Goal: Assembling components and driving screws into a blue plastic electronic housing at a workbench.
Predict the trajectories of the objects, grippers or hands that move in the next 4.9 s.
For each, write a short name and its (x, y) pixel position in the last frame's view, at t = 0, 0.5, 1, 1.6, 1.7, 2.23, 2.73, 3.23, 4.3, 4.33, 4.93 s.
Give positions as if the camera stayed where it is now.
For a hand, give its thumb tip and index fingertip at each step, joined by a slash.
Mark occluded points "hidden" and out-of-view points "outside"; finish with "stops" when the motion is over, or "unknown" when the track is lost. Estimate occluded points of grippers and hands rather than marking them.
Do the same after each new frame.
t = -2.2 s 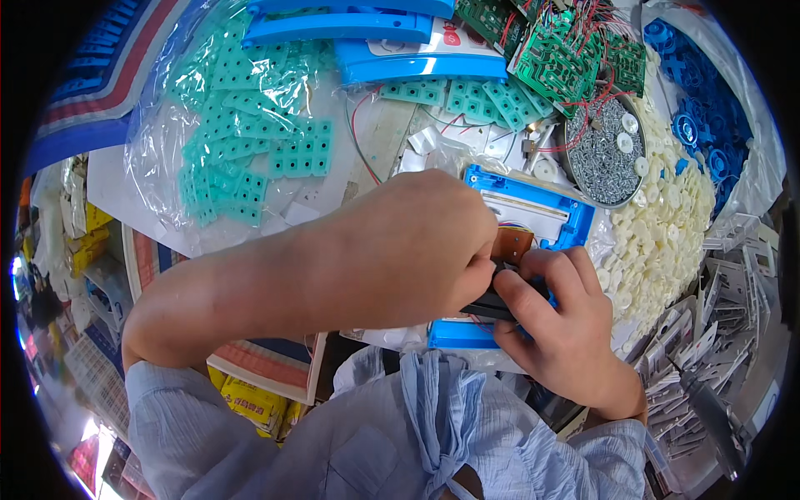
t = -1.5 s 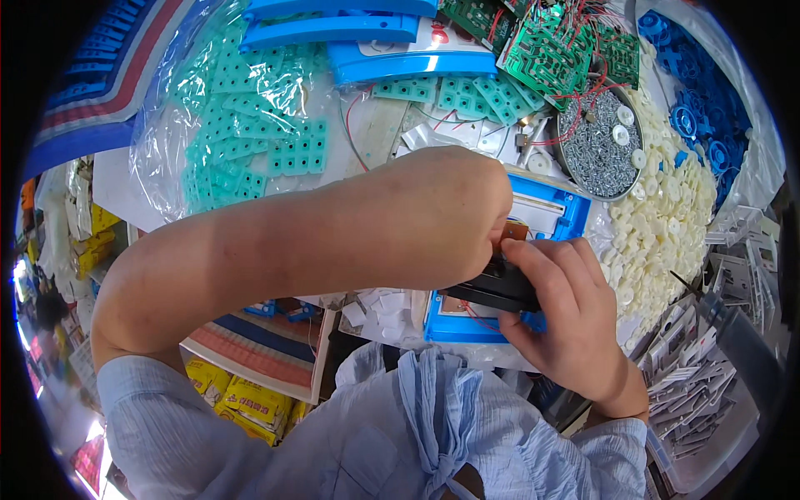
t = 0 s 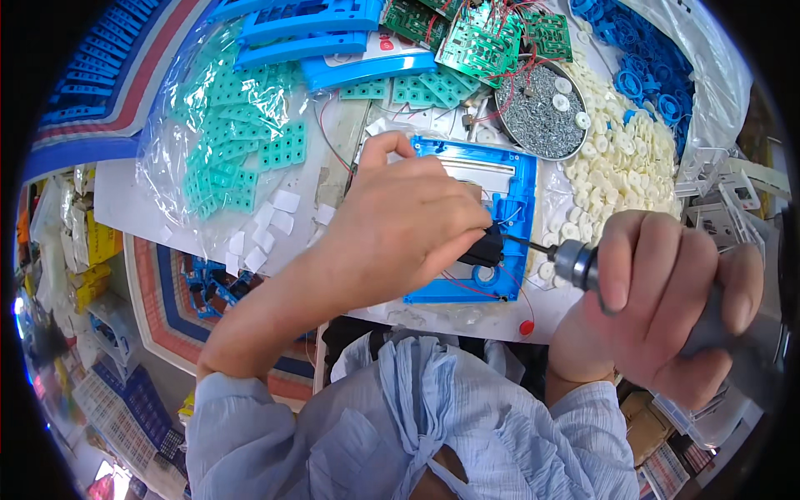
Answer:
black plastic module: (479, 249) (479, 247) (458, 240) (467, 242) (466, 242) (480, 214) (471, 169) (465, 171) (467, 168) (467, 168) (478, 172)
gray electric screwdriver: (694, 312) (675, 327) (651, 315) (647, 340) (638, 341) (737, 221) stops
left hand: (468, 230)/(481, 226) (459, 250)/(462, 231) (426, 269)/(435, 220) (431, 265)/(439, 222) (430, 263)/(438, 225) (446, 222)/(444, 190) (440, 218)/(424, 140) (429, 221)/(446, 161) (546, 103)/(540, 95) (550, 102)/(543, 95) (479, 188)/(491, 155)
right hand: (693, 409)/(729, 319) (615, 428)/(658, 325) (544, 351)/(571, 260) (485, 351)/(530, 275) (464, 349)/(511, 278) (688, 401)/(729, 374) (509, 206)/(499, 146) (507, 202)/(495, 150) (716, 211)/(721, 151) (748, 233)/(751, 162) (649, 307)/(689, 269)

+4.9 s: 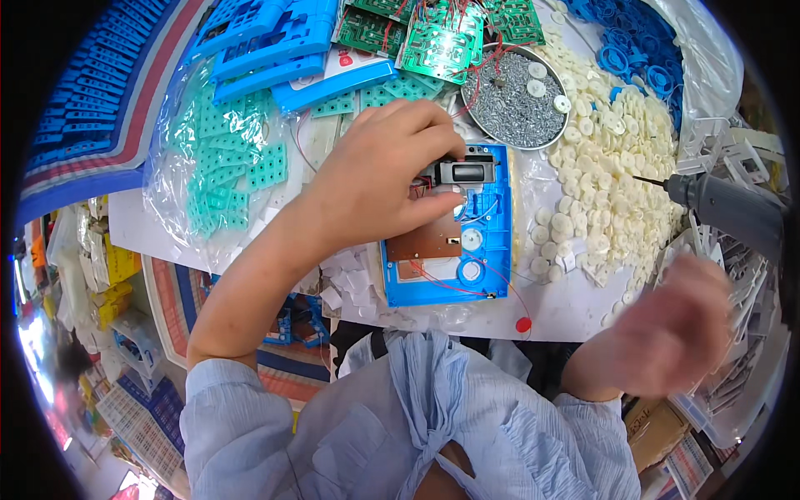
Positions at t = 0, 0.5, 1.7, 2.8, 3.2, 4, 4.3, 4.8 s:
gray electric screwdriver: (731, 209) (731, 209) (711, 183) (629, 204) (638, 217) (633, 203) (635, 194) (628, 197)
left hand: (445, 188)/(451, 153) (434, 185)/(443, 153) (434, 183)/(447, 150) (442, 184)/(463, 162) (445, 185)/(465, 172) (453, 195)/(474, 179) (447, 190)/(467, 180) (446, 195)/(466, 184)
right hand: (631, 296)/(674, 248) (461, 208)/(469, 201) (722, 145)/(703, 91) (513, 188)/(514, 141) (515, 196)/(517, 151) (508, 187)/(515, 156) (502, 179)/(512, 158) (498, 181)/(505, 163)

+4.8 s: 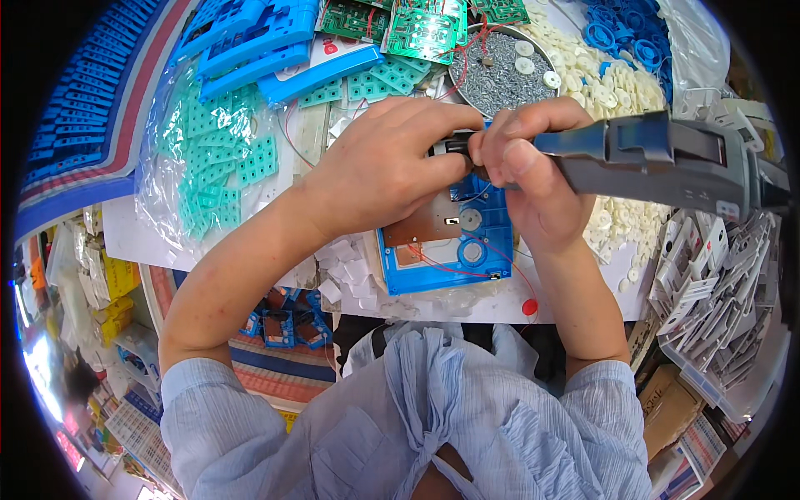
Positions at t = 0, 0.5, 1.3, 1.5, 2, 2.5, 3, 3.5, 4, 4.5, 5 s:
black plastic module: (452, 145) (482, 155) (494, 154) (482, 149) (453, 138) (468, 151) (448, 142) (461, 139) (461, 139) (461, 139) (452, 136)
gray electric screwdriver: (638, 159) (675, 197) (692, 230) (694, 225) (704, 227) (709, 236) (714, 227) (741, 196) (731, 194) (673, 119) (643, 89)
left hand: (446, 175)/(466, 162) (452, 179)/(463, 166) (457, 162)/(486, 150) (465, 168)/(486, 155) (448, 204)/(448, 179) (412, 190)/(435, 170) (436, 208)/(446, 188) (509, 82)/(500, 81) (503, 119)/(504, 118) (459, 155)/(465, 145) (452, 170)/(446, 149)
right hand: (500, 152)/(506, 135) (569, 171)/(575, 139) (653, 224)/(648, 174) (661, 224)/(657, 176) (684, 226)/(680, 188) (682, 231)/(682, 192) (677, 210)/(679, 177) (726, 185)/(716, 110) (727, 188)/(725, 75) (690, 175)/(625, 19) (517, 78)/(529, 56)

